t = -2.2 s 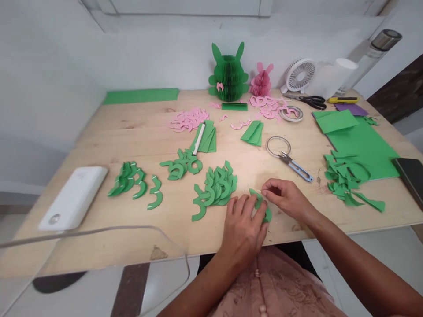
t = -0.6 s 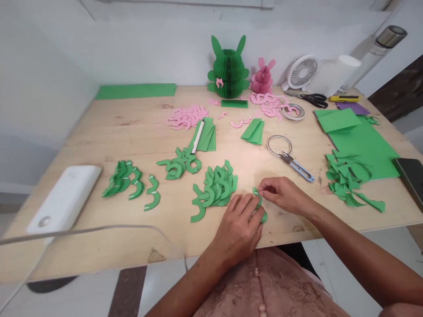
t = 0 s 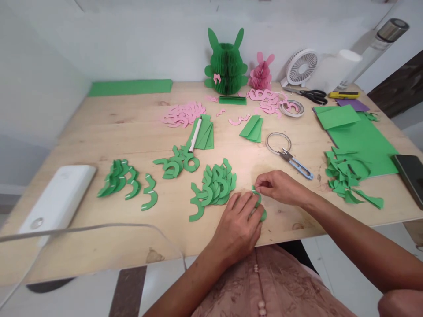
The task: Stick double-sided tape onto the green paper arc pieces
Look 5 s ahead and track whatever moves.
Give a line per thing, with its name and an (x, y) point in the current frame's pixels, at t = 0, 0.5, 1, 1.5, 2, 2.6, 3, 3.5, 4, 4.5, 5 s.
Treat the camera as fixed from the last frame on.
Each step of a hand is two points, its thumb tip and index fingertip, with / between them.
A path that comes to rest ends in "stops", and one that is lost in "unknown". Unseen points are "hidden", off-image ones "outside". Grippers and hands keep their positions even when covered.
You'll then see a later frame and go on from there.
right hand: (259, 189)/(258, 194) (259, 189)/(258, 194) (259, 189)/(259, 194) (261, 187)/(262, 196) (260, 187)/(262, 195) (266, 188)/(261, 189) (267, 196)/(259, 192) (267, 197)/(257, 192) (266, 199)/(255, 191) (264, 197)/(255, 191) (268, 197)/(258, 190)

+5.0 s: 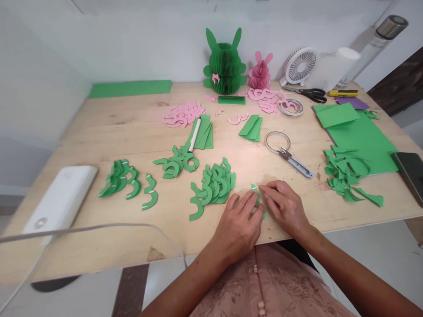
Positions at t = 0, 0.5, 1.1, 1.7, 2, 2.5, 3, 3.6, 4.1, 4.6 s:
small white tape strip: hidden hidden hidden hidden hidden hidden hidden hidden (290, 150) (265, 206)
left hand: (259, 221)/(265, 208) (259, 221)/(265, 206) (260, 222)/(265, 208) (259, 225)/(264, 215) (258, 228)/(263, 219) (256, 223)/(263, 217) (256, 223)/(263, 217) (256, 223)/(263, 217) (256, 222)/(263, 217) (256, 226)/(262, 221)
right hand: (267, 195)/(257, 189) (263, 197)/(254, 191) (262, 198)/(253, 190) (261, 199)/(252, 191) (265, 197)/(254, 190) (301, 162)/(297, 159) (289, 150)/(285, 150) (289, 150)/(287, 152) (295, 149)/(291, 152) (270, 207)/(267, 211)

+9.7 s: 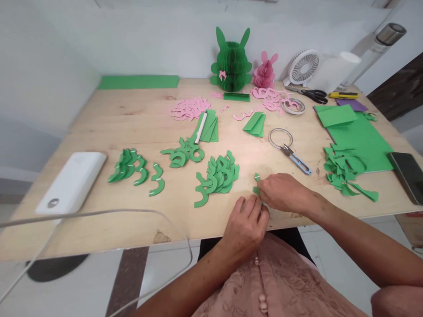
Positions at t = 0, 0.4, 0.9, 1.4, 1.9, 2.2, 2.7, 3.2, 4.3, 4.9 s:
left hand: (263, 218)/(265, 210) (263, 216)/(264, 212) (263, 216)/(263, 215) (260, 217)/(263, 214) (258, 217)/(265, 214) (258, 217)/(267, 215) (251, 210)/(259, 206) (252, 213)/(260, 209) (254, 215)/(263, 209) (251, 206)/(263, 189)
right hand: (265, 191)/(268, 195) (265, 189)/(268, 195) (270, 191)/(272, 200) (273, 191)/(270, 196) (270, 199)/(265, 199) (264, 201)/(264, 206) (265, 201)/(264, 206) (269, 200)/(265, 203) (264, 202)/(264, 204) (262, 200)/(263, 205)

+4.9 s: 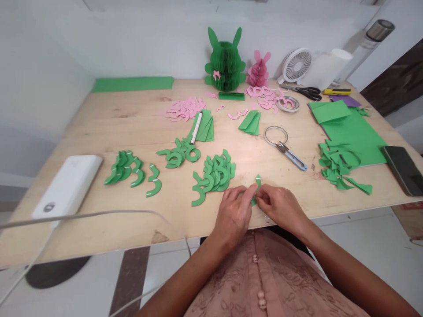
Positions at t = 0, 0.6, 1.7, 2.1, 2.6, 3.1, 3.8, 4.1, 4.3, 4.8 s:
left hand: (247, 203)/(259, 185) (247, 203)/(255, 184) (249, 215)/(258, 207) (249, 215)/(257, 207) (250, 214)/(255, 208) stops
right hand: (259, 197)/(260, 201) (261, 200)/(261, 204) (259, 198)/(259, 201) (259, 198)/(259, 201) (260, 196)/(259, 201) (263, 197)/(266, 210) (267, 210)/(255, 203) (265, 209)/(253, 199) (265, 208)/(255, 198) (265, 210)/(256, 202)

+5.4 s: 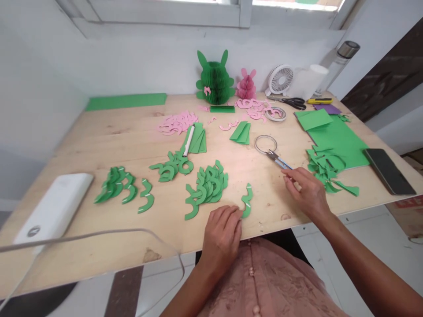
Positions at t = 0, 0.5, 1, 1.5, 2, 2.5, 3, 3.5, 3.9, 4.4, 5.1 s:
small white tape strip: hidden hidden hidden hidden (257, 204) (245, 217) (243, 215) stops
left hand: (238, 223)/(245, 215) (237, 222)/(244, 212) (236, 222)/(243, 213) (237, 222)/(243, 212) (231, 221)/(238, 214) (237, 232)/(243, 221) (239, 235)/(245, 223) (237, 236)/(246, 225) (239, 237)/(245, 229) stops
right hand: (288, 179)/(281, 173) (278, 155)/(276, 156) (275, 154)/(275, 156) (274, 154)/(274, 156) (260, 205)/(263, 210) (250, 219)/(251, 224) (250, 216)/(251, 220) (248, 213)/(249, 219) stops

